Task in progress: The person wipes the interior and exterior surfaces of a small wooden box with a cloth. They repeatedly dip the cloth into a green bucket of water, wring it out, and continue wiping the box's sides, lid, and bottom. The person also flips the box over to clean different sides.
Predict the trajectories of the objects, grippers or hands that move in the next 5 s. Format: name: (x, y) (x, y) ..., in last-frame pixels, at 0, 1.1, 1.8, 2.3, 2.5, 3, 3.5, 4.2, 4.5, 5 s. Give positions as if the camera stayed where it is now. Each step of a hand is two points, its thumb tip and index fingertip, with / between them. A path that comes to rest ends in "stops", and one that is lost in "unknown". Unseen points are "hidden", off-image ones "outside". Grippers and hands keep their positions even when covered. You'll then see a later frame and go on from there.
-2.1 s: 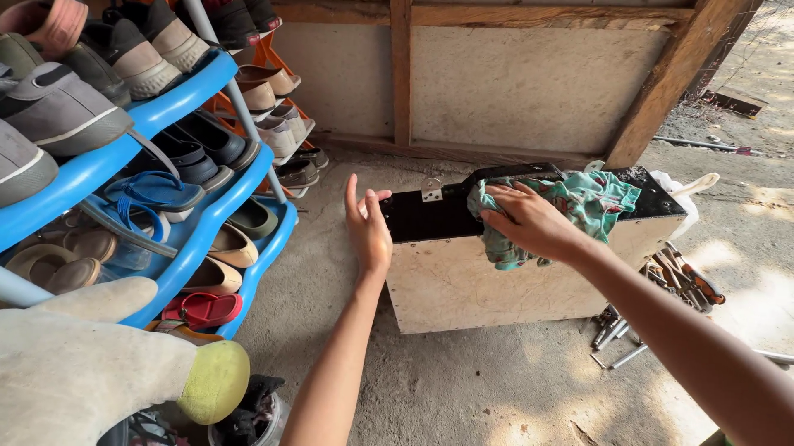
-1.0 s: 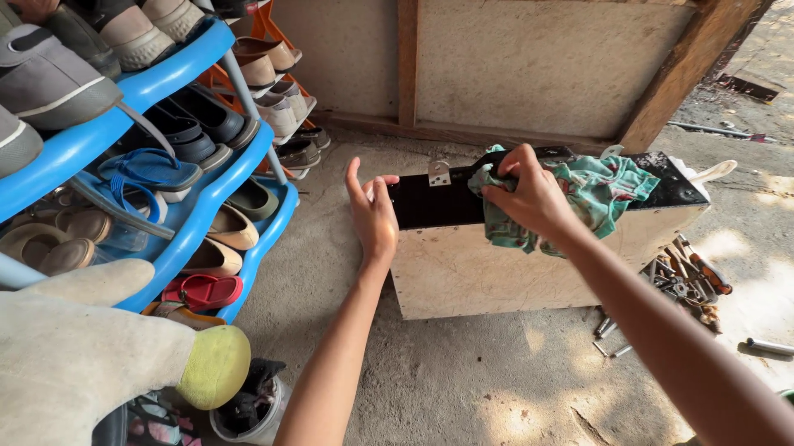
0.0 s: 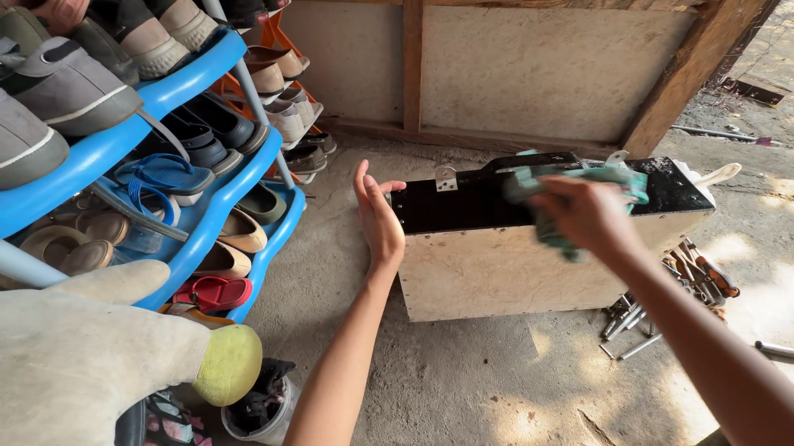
black and white hinged wooden box: (546, 238) (496, 257) (550, 303) (592, 293) (571, 254) (555, 247) (621, 235) (611, 244) (603, 242) (601, 238)
teal patterned cloth: (581, 196) (625, 253) (708, 324) (690, 332) (697, 281) (646, 224) (586, 282) (598, 274) (673, 235) (630, 236)
left hand: (367, 180)/(364, 161) (587, 204)/(579, 179) (625, 330)/(595, 334) (629, 314)/(594, 327) (573, 213)/(549, 231) (655, 217)/(635, 186) (694, 217)/(671, 184) (664, 201)/(658, 176) (663, 203)/(658, 177) (661, 208)/(659, 178)
right hand: (527, 203)/(525, 189) (597, 245)/(606, 220) (723, 294)/(702, 289) (716, 297)/(687, 289) (738, 252)/(695, 239) (674, 198)/(652, 187) (606, 276)/(591, 266) (614, 257)/(606, 249) (718, 222)/(682, 209) (648, 220)/(635, 200)

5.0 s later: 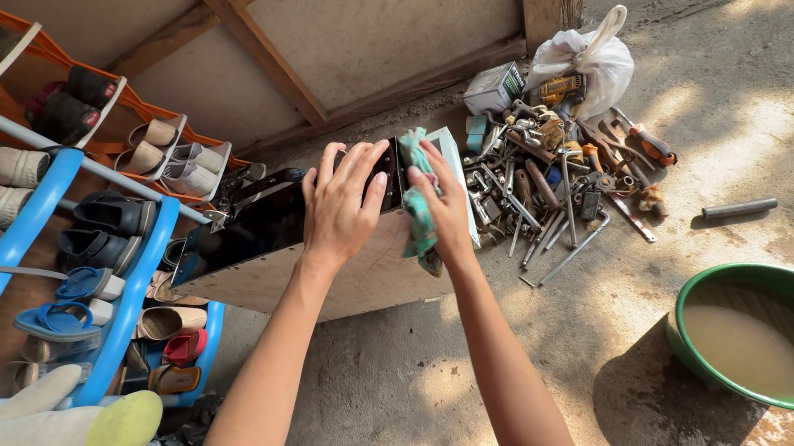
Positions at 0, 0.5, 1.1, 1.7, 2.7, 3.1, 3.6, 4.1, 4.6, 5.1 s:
black and white hinged wooden box: (320, 238) (328, 234) (349, 233) (314, 260) (307, 244) (320, 242) (319, 250) (302, 251) (302, 256) (291, 260)
teal patterned cloth: (419, 198) (402, 177) (470, 253) (421, 200) (419, 149) (333, 271) (321, 300) (251, 249) (224, 237) (260, 264)
left hand: (382, 179)/(382, 145) (383, 180)/(382, 150) (387, 169)/(392, 138) (313, 152)/(308, 125) (200, 208)/(220, 186) (213, 205)/(232, 190) (218, 211)/(233, 196) (220, 210)/(234, 191) (216, 209)/(235, 192) (207, 218)/(223, 194)
right hand: (418, 179)/(423, 155) (400, 160)/(401, 140) (477, 233)/(470, 231) (409, 158)/(419, 134) (418, 151)/(421, 122) (338, 276)/(313, 271) (322, 315)/(295, 298) (259, 268)/(229, 260) (239, 253)/(209, 252) (275, 282)/(249, 280)

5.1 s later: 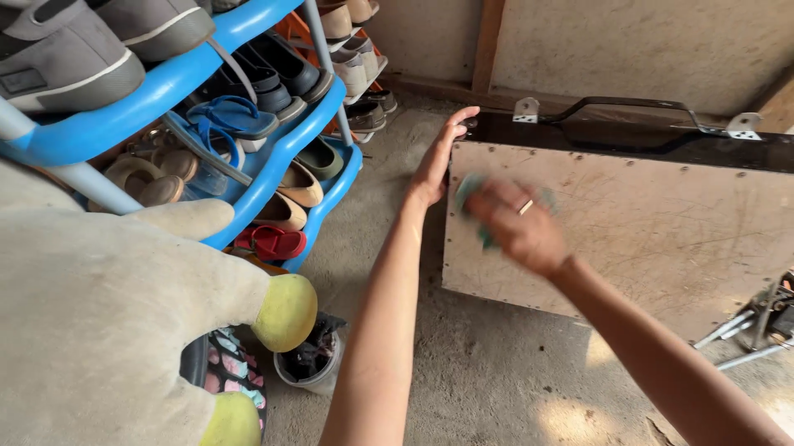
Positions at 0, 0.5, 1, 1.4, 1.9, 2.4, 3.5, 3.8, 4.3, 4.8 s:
black and white hinged wooden box: (608, 223) (632, 233) (616, 214) (590, 190) (561, 186) (570, 186) stops
teal patterned cloth: (486, 204) (496, 189) (670, 204) (681, 215) (646, 194) (645, 194) (478, 159) (473, 189) (464, 154) (568, 148)
left hand: (457, 125)/(478, 110) (466, 133)/(486, 120) (492, 119)/(484, 102) (489, 95)/(483, 107) (480, 118)/(468, 114) (469, 175)/(458, 157) (443, 184)/(440, 171) (442, 183)/(440, 170) (451, 184)/(451, 169) (457, 187)/(457, 172)
right hand: (484, 230)/(466, 215) (507, 200)/(492, 177) (667, 205)/(688, 180) (695, 199)/(732, 183) (655, 185)/(674, 166) (653, 182)/(667, 170) (476, 143)/(472, 139) (469, 174)/(463, 162) (467, 138)/(466, 133) (564, 130)/(568, 123)

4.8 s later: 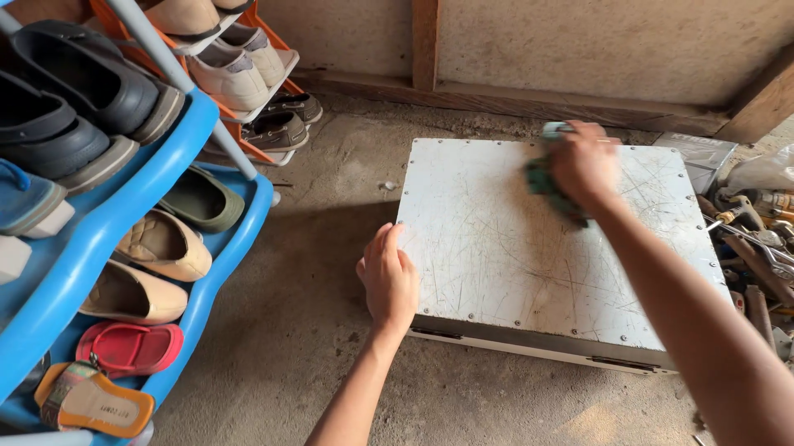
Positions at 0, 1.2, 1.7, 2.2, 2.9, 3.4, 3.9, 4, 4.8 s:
teal patterned cloth: (552, 171) (574, 271) (638, 245) (645, 225) (624, 211) (580, 266) (661, 283) (690, 279) (503, 279)
left hand: (400, 250)/(399, 227) (474, 264)/(465, 228) (592, 323)/(557, 222) (594, 331)/(560, 227) (595, 323)/(561, 222) (391, 284)/(374, 263) (378, 284)/(383, 275) (382, 285)/(388, 282) (386, 306)/(401, 293)
right hand: (545, 147)/(551, 137) (566, 267)/(568, 235) (637, 239)/(644, 211) (614, 248)/(649, 197) (618, 216)/(624, 184) (575, 276)/(577, 244) (647, 272)/(657, 249) (676, 274)/(693, 245) (488, 264)/(489, 239)

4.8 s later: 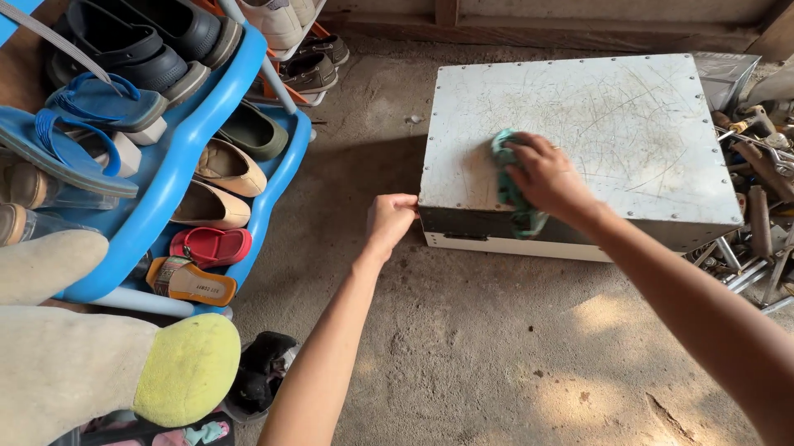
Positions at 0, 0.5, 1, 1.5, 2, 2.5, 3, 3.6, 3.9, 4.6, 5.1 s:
teal patterned cloth: (515, 183) (422, 188) (517, 167) (433, 167) (449, 97) (621, 88) (448, 173) (577, 212) (723, 179) outside outside
left hand: (411, 212)/(424, 201) (401, 219)/(415, 217) (406, 202)/(417, 188) (408, 178)/(412, 172) (441, 177)/(427, 155) (440, 177)/(427, 156) (429, 179)/(418, 160) (535, 204)/(537, 184) (655, 247)/(674, 232) outside outside
right hand: (502, 170)/(503, 149) (402, 177)/(406, 161) (500, 156)/(504, 140) (429, 164)/(424, 148) (442, 97)/(448, 77) (607, 70)/(620, 61) (451, 175)/(451, 153) (577, 209)/(586, 179) (750, 165)/(739, 156) outside outside

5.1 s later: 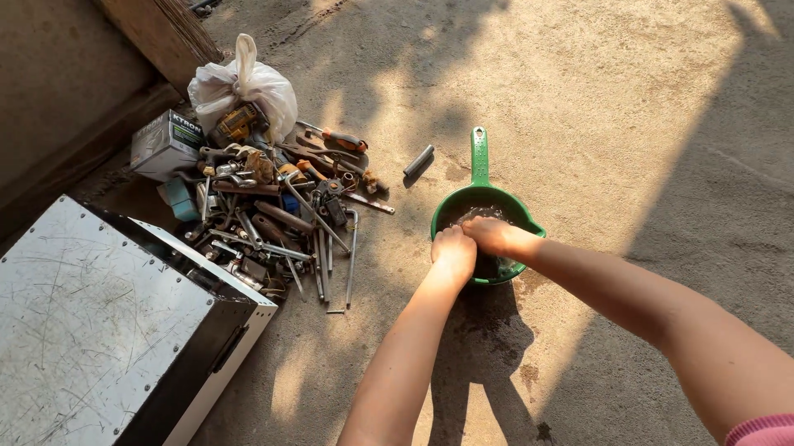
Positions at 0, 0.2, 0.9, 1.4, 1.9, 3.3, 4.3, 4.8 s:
teal patterned cloth: (484, 238) (487, 250) (471, 230) (488, 229) (469, 238) (474, 241) (477, 243) (490, 221)
left hand: (463, 251)/(462, 243) (462, 236)/(459, 209) (462, 253)/(460, 237) (461, 210)/(463, 196) (459, 253)/(454, 235) (474, 219)/(472, 212) (464, 264)/(467, 217) (472, 218)/(474, 193)
right hand: (468, 237)/(469, 237) (474, 215)/(480, 218) (481, 238)/(473, 236) (498, 184)/(506, 188) (475, 236)/(474, 226) (481, 223)/(483, 223) (486, 252)/(483, 246) (519, 202)/(513, 206)

